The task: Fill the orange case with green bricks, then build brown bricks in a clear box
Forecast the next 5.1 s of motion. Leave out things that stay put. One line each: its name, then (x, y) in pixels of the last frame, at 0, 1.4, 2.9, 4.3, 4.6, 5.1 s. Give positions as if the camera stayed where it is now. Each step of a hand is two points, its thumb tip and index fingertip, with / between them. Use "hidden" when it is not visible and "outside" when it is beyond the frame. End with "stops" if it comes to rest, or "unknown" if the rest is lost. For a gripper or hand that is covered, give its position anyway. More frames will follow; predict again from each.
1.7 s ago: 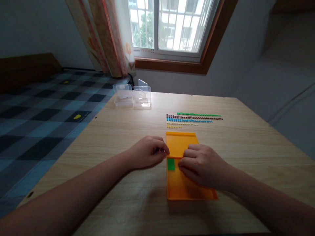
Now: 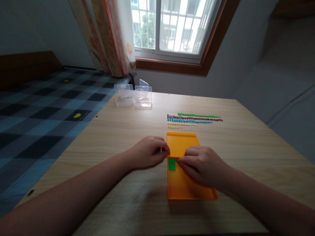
small green brick: (179, 114) (179, 114) (174, 113) (177, 165) stops
right hand: (181, 163)/(180, 167) (179, 112)/(180, 114) (174, 112)/(174, 113) (182, 167)/(178, 171) stops

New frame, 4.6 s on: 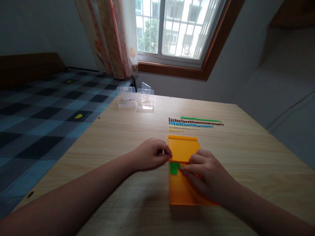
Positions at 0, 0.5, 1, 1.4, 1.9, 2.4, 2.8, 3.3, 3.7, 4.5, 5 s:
small green brick: hidden hidden hidden hidden hidden hidden hidden (183, 117) (183, 117) (183, 117) (189, 111)
left hand: (166, 157)/(170, 160) (165, 157)/(170, 160) (166, 157)/(170, 160) (166, 157)/(170, 160) (166, 156)/(170, 159) (169, 151)/(164, 158) (167, 150)/(161, 157) stops
right hand: (185, 171)/(180, 174) (183, 170)/(179, 175) (183, 168)/(180, 174) (184, 168)/(181, 174) (189, 162)/(185, 166) (191, 157)/(187, 160) (196, 147)/(190, 148) (186, 112)/(184, 113) (184, 117)/(183, 116) (184, 119)/(182, 118) (190, 114)/(188, 114)

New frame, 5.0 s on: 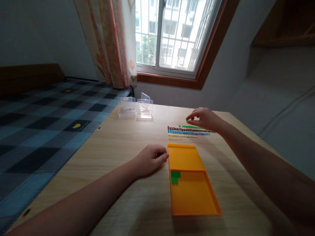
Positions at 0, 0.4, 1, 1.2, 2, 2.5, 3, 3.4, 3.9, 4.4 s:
small green brick: (187, 121) (192, 188) (188, 189) (186, 188) (180, 181) stops
left hand: (167, 156)/(162, 163) (168, 156)/(163, 163) (169, 158)/(164, 165) (169, 166)/(174, 162) (169, 172)/(173, 170) stops
right hand: (188, 123)/(187, 123) (194, 188)/(192, 190) (192, 190)/(191, 196) (191, 190)/(189, 197) (188, 188)/(181, 188) (188, 186)/(180, 187) (188, 187)/(180, 187) (187, 185)/(180, 187) stops

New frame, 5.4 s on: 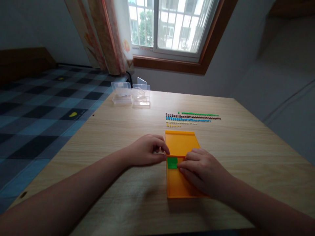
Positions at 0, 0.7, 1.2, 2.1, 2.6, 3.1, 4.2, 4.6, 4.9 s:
left hand: (165, 157)/(169, 157) (165, 142)/(157, 154) (160, 139)/(152, 153) (160, 132)/(151, 146) (161, 135)/(154, 148) stops
right hand: (181, 167)/(181, 173) (213, 129)/(210, 147) (202, 135)/(207, 151) (265, 127)/(260, 134) (265, 128)/(256, 124) (253, 130)/(247, 127) unknown

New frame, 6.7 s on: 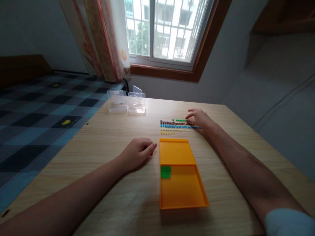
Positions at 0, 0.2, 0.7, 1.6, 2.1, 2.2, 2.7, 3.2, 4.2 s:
thin green brick: (187, 120) (192, 108) (187, 127) (175, 176) (171, 173) (171, 174) (171, 172) (171, 174) hidden
left hand: (155, 145)/(149, 157) (155, 145)/(148, 157) (158, 146)/(150, 159) (157, 159)/(163, 161) (156, 159)/(163, 162) (156, 159)/(163, 162) (157, 159)/(163, 162) (157, 159)/(163, 162) (156, 156)/(160, 159)
right hand: (187, 120)/(186, 119) (191, 110)/(190, 110) (181, 183)/(181, 187) (180, 178)/(178, 182) (176, 174)/(173, 179) (175, 174)/(173, 179) (176, 173)/(176, 180) (173, 181)/(172, 185) (226, 118)/(223, 118)

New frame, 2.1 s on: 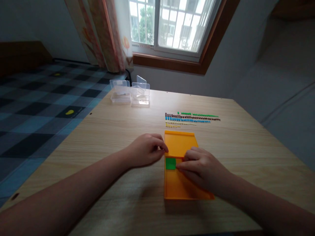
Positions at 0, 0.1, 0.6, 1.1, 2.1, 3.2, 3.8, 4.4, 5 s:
tiny green brick: hidden hidden hidden hidden hidden (214, 115) (221, 110) (208, 133) (184, 178)
left hand: (161, 151)/(167, 155) (161, 151)/(167, 155) (161, 151)/(167, 155) (162, 152)/(167, 155) (161, 148)/(165, 151) (161, 144)/(163, 146) (162, 145)/(164, 148) (162, 147)/(165, 149) (164, 148)/(167, 150)
right hand: (181, 167)/(177, 171) (180, 167)/(178, 171) (181, 165)/(180, 172) (178, 173)/(176, 177) (235, 112)/(231, 112) (214, 112)/(214, 109) (220, 107)/(219, 109) (184, 177)/(182, 181) (190, 180)/(186, 183)

